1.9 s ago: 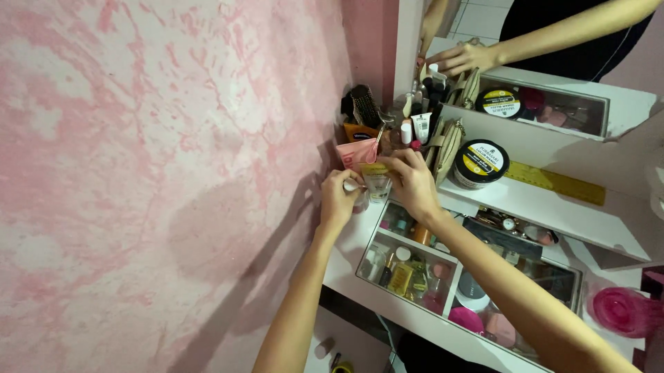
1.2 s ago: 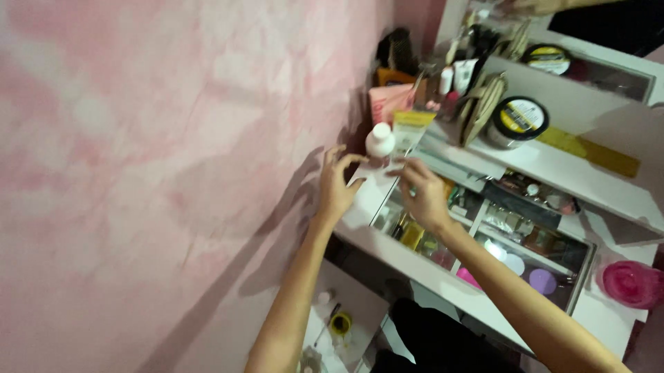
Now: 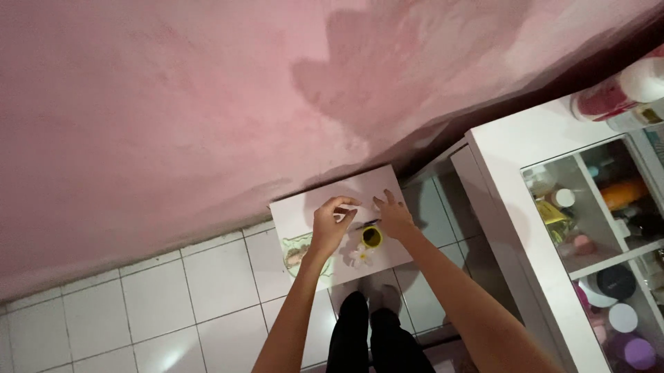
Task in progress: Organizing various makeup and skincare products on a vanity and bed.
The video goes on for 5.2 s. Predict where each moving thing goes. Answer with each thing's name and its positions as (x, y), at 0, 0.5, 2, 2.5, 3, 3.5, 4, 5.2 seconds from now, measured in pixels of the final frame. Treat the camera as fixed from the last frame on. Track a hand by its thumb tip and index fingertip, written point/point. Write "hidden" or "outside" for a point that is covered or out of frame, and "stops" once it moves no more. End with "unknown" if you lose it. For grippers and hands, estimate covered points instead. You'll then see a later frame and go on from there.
slim yellowish bottle with white cap: (403, 214) (401, 209) (607, 147) (621, 124) stops
small yellow cup: (371, 237) (371, 237) (371, 237) (371, 237) (371, 237) (375, 237) (379, 240) (601, 273)
white flower hair clip: (360, 256) (360, 256) (360, 256) (360, 256) (360, 256) (360, 256) (368, 253) (514, 233)
pen with blue cap: (363, 226) (363, 226) (363, 226) (363, 226) (363, 226) (363, 226) (359, 234) (584, 217)
left hand: (356, 211)/(358, 203) (379, 221)/(378, 198) (630, 177)/(628, 142) (480, 189)/(486, 182) (364, 234)/(368, 229) (375, 263)/(367, 241) (376, 260)/(365, 239) (550, 254)/(539, 222)
right hand: (380, 222)/(374, 196) (396, 213)/(406, 197) outside (524, 233)/(526, 214) (409, 258)/(397, 234) (385, 257)/(365, 225) (387, 251)/(372, 230) (580, 280)/(620, 255)

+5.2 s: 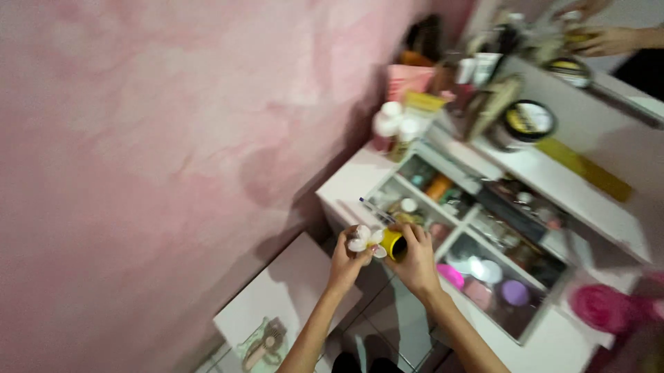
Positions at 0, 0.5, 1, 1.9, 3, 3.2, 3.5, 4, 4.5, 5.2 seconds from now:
small yellow cup: (394, 245) (497, 251) (520, 218) (558, 192) (558, 192) (558, 192) (558, 192) (558, 192) (526, 215) (520, 233)
white flower hair clip: (366, 241) (444, 233) (461, 197) (508, 191) (527, 167) (529, 167) (547, 163) (596, 140) stops
pen with blue cap: (378, 211) (463, 216) (479, 192) (528, 203) (567, 133) (569, 143) stops
left hand: (372, 248)/(360, 229) (452, 241)/(443, 221) (469, 201)/(459, 194) (515, 192)/(511, 179) (541, 165)/(530, 157) (541, 169)/(529, 159) (549, 165)/(538, 144) (533, 159)/(531, 157) (518, 225)/(528, 198) (530, 247)/(551, 212)
right hand: (387, 256)/(392, 228) (470, 260)/(483, 231) (482, 223)/(500, 201) (555, 201)/(561, 195) (602, 126)/(610, 120) (598, 132)/(604, 123) (566, 168)/(571, 156) (603, 161)/(593, 159) (618, 165)/(618, 157) (535, 247)/(553, 234)

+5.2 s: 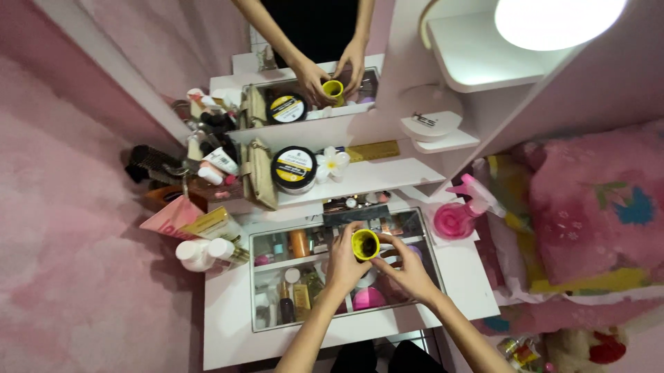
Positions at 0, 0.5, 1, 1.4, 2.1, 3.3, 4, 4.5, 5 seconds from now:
small yellow cup: (364, 245) (387, 242) stops
white gift bag with black handles: hidden hidden hidden outside outside (563, 359) outside outside outside
left hand: (374, 258)/(359, 224) (395, 257)/(390, 226) (514, 288)/(529, 253) (644, 355)/outside outside (565, 356)/(560, 334) outside outside outside
right hand: (373, 261)/(374, 237) (406, 264)/(403, 243) (521, 283)/(510, 270) outside/(656, 346) outside (588, 369)/(587, 366) outside outside outside

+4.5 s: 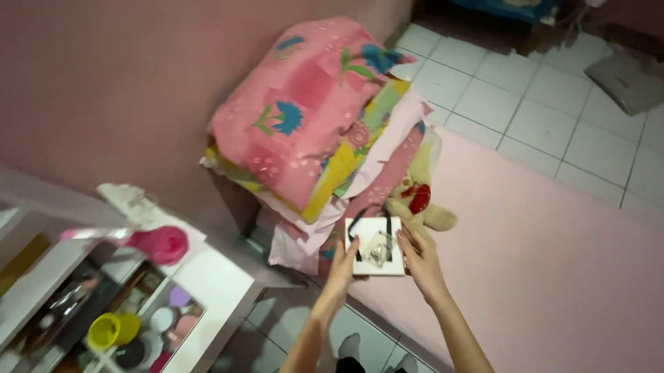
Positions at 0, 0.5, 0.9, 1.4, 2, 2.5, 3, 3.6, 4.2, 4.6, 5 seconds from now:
white gift bag with black handles: (375, 247) (285, 259) (242, 287) (191, 326) (140, 324) (126, 312) (120, 313) (125, 298) (142, 283) (142, 274) (155, 265)
clear pouch of silver jewelry: (378, 250) (288, 264) (247, 289) (189, 327) (143, 328) (145, 325) (176, 366) stops
pink spray bottle: (156, 243) (156, 243) (156, 243) (156, 243) (156, 243) (156, 243) (156, 243) (197, 269) (201, 274) (194, 282) (182, 295)
left hand: (357, 241)/(355, 237) (256, 266)/(265, 261) (196, 297)/(202, 281) (121, 345)/(103, 328) (83, 335)/(77, 324) (84, 339)/(78, 321) outside/(86, 315) (122, 331)/(89, 308) (149, 315)/(108, 284) (146, 294)/(110, 273) (132, 279)/(122, 261)
right hand: (400, 236)/(399, 222) (298, 247)/(302, 222) (239, 270)/(237, 247) (155, 324)/(160, 300) (96, 336)/(126, 302) (85, 331)/(109, 301) (126, 306)/(157, 285) (142, 310)/(162, 278) (155, 315)/(179, 282) (154, 322)/(179, 281) (143, 334)/(157, 287)

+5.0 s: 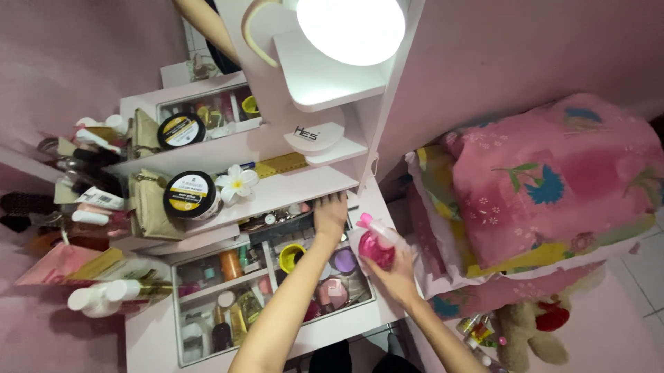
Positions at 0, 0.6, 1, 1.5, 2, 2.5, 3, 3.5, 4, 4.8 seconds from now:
clear pouch of silver jewelry: (334, 292) (334, 292) (339, 266) (339, 235) (341, 242) (331, 262) (313, 265) (317, 262) (320, 266) (293, 269)
left hand: (340, 204)/(341, 186) (342, 222)/(333, 185) (331, 234)/(329, 203) (327, 228)/(338, 210) (309, 233)/(313, 225) (286, 263)/(282, 245) (276, 277)/(273, 261) (317, 274)/(306, 261) (319, 268)/(312, 263) (288, 272)/(281, 265)
right hand: (364, 260)/(387, 231) (364, 269)/(385, 263) (335, 273)/(337, 261) (334, 280)/(335, 252) (334, 281)/(341, 253) (331, 268)/(337, 247) (325, 264)/(323, 250) (332, 254)/(329, 242) (330, 262)/(333, 253) (335, 254)/(334, 245)

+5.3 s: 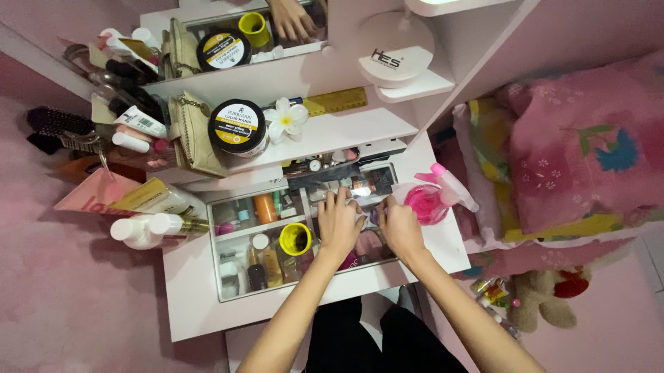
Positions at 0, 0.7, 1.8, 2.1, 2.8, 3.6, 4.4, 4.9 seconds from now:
clear pouch of silver jewelry: (370, 218) hidden (328, 216) (328, 213) (335, 216) (333, 217) (350, 200) (360, 196)
left hand: (364, 221)/(357, 215) (353, 214)/(344, 206) (327, 230)/(310, 199) (327, 227)/(316, 204) (334, 229)/(323, 208) (333, 228)/(320, 201) (340, 215)/(339, 191) (353, 214)/(350, 189)
right hand: (380, 206)/(388, 206) (378, 209)/(382, 207) (378, 191)/(380, 185) (372, 203)/(368, 189) (381, 199)/(379, 189) (360, 233)/(349, 207) (371, 201)/(364, 192) (373, 206)/(373, 187)

